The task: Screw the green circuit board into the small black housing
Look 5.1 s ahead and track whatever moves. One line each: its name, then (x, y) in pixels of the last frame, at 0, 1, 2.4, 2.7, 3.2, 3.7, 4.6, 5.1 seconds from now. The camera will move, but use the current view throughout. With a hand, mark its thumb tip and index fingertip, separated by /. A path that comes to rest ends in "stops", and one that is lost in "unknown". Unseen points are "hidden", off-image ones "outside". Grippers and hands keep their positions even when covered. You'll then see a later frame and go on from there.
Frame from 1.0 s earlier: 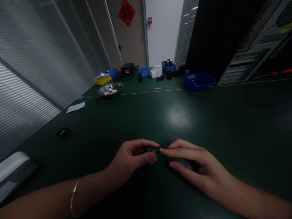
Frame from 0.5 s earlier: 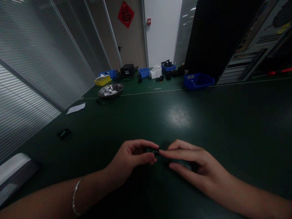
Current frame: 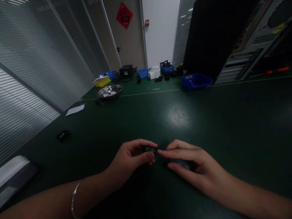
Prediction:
small black housing with green circuit board: (151, 150) (152, 150) (151, 151) (151, 151) (151, 154) (151, 152) (149, 145) (67, 101)
screwdriver with dark green handle: (178, 162) (177, 159) (178, 162) (178, 163) (181, 165) (181, 165) (182, 157) (180, 156)
left hand: (155, 154)/(157, 147) (155, 154)/(151, 146) (155, 154)/(158, 146) (155, 155)/(158, 147) (155, 157)/(159, 151) (155, 156)/(158, 148) (149, 146)/(153, 140) (71, 102)/(66, 98)
right hand: (170, 165)/(155, 153) (171, 162)/(158, 148) (171, 166)/(158, 152) (172, 165)/(157, 151) (173, 169)/(158, 155) (173, 168)/(158, 154) (173, 159)/(163, 152) (173, 157)/(164, 151)

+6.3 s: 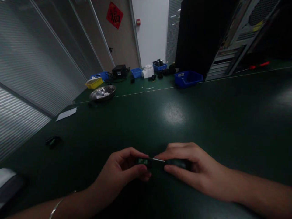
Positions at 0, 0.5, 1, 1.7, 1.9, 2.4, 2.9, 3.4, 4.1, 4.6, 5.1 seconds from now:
small black housing with green circuit board: (144, 162) (143, 163) (145, 164) (144, 164) (145, 164) (144, 164) (144, 164) (143, 162) (143, 165) (143, 158) (142, 156)
left hand: (148, 166)/(148, 159) (148, 168)/(146, 161) (148, 168)/(148, 163) (147, 166)/(149, 162) (147, 167)/(149, 162) (149, 168)/(148, 161) (147, 168)/(149, 161) (148, 167)/(147, 159) (148, 170)/(149, 160) (143, 160)/(144, 146) (145, 161)/(145, 152)
right hand: (165, 168)/(152, 163) (166, 172)/(154, 167) (166, 171)/(156, 169) (166, 172)/(156, 171) (167, 174)/(156, 172) (167, 174)/(154, 170) (167, 176)/(155, 173) (167, 175)/(154, 171) (167, 178)/(155, 174) (166, 168)/(157, 166) (167, 174)/(158, 172)

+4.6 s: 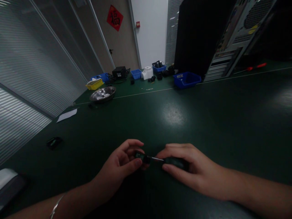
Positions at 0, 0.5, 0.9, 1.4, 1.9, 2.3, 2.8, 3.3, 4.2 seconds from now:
small black housing with green circuit board: (142, 158) (141, 156) (142, 156) (144, 163) (144, 162) (144, 163) (144, 161) (141, 156) (65, 114)
left hand: (142, 159)/(143, 146) (144, 161)/(144, 151) (139, 156)/(149, 147) (145, 165)/(155, 154) (145, 162)/(154, 159) (145, 162)/(153, 161) (143, 161)/(153, 159) (134, 148)/(150, 150) (65, 116)/(68, 113)
right hand: (164, 167)/(155, 165) (165, 173)/(157, 171) (165, 169)/(157, 165) (165, 172)/(157, 169) (164, 172)/(155, 170) (165, 173)/(155, 170) (165, 173)/(155, 171) (165, 169)/(157, 167) (165, 167)/(156, 162)

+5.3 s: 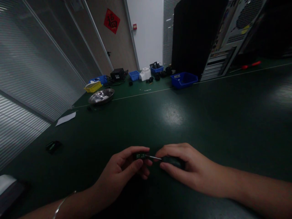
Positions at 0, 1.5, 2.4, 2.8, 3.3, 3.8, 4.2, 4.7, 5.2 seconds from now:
small black housing with green circuit board: (141, 156) (142, 160) (142, 161) (142, 163) (142, 161) (143, 165) (144, 170) (145, 171) (144, 173)
screwdriver with dark green handle: (167, 160) (168, 162) (168, 164) (168, 165) (168, 164) (168, 164) (168, 165) (171, 164) (174, 161)
left hand: (144, 161)/(149, 150) (142, 159)/(150, 157) (143, 163)/(151, 157) (141, 165)/(150, 160) (142, 165)/(150, 157) (146, 170)/(156, 162) (149, 176)/(156, 161) (149, 177)/(156, 163) (147, 179)/(155, 167)
right hand: (162, 166)/(155, 166) (163, 171)/(155, 169) (163, 173)/(154, 170) (163, 174)/(154, 172) (162, 172)/(154, 170) (162, 172)/(155, 168) (163, 176)/(155, 169) (166, 174)/(157, 166) (167, 168)/(159, 161)

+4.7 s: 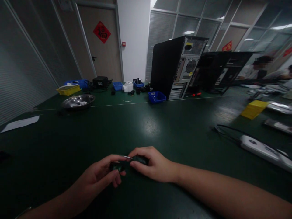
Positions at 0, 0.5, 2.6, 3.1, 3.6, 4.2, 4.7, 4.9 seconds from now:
small black housing with green circuit board: (117, 167) (115, 168) (114, 169) (111, 171) (113, 170) (114, 168) (114, 169) (114, 173)
screwdriver with dark green handle: (137, 159) (139, 156) hidden hidden hidden (142, 173) (139, 179) (138, 178)
left hand: (119, 170)/(127, 161) (117, 171)/(125, 163) (115, 179)/(122, 160) (115, 177)/(122, 166) (115, 175)/(122, 164) (118, 177)/(123, 163) (117, 177)/(123, 164) (117, 182)/(123, 167)

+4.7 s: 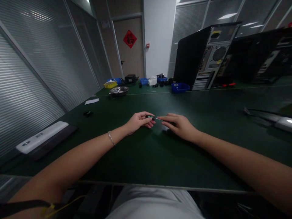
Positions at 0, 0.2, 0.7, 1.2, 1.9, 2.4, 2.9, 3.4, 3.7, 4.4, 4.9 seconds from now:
small black housing with green circuit board: (150, 117) (151, 119) (151, 120) (153, 122) (154, 122) (152, 119) (151, 115) (153, 120) stops
right hand: (163, 123)/(157, 119) (163, 123)/(156, 118) (163, 125)/(156, 120) (163, 127)/(160, 126) stops

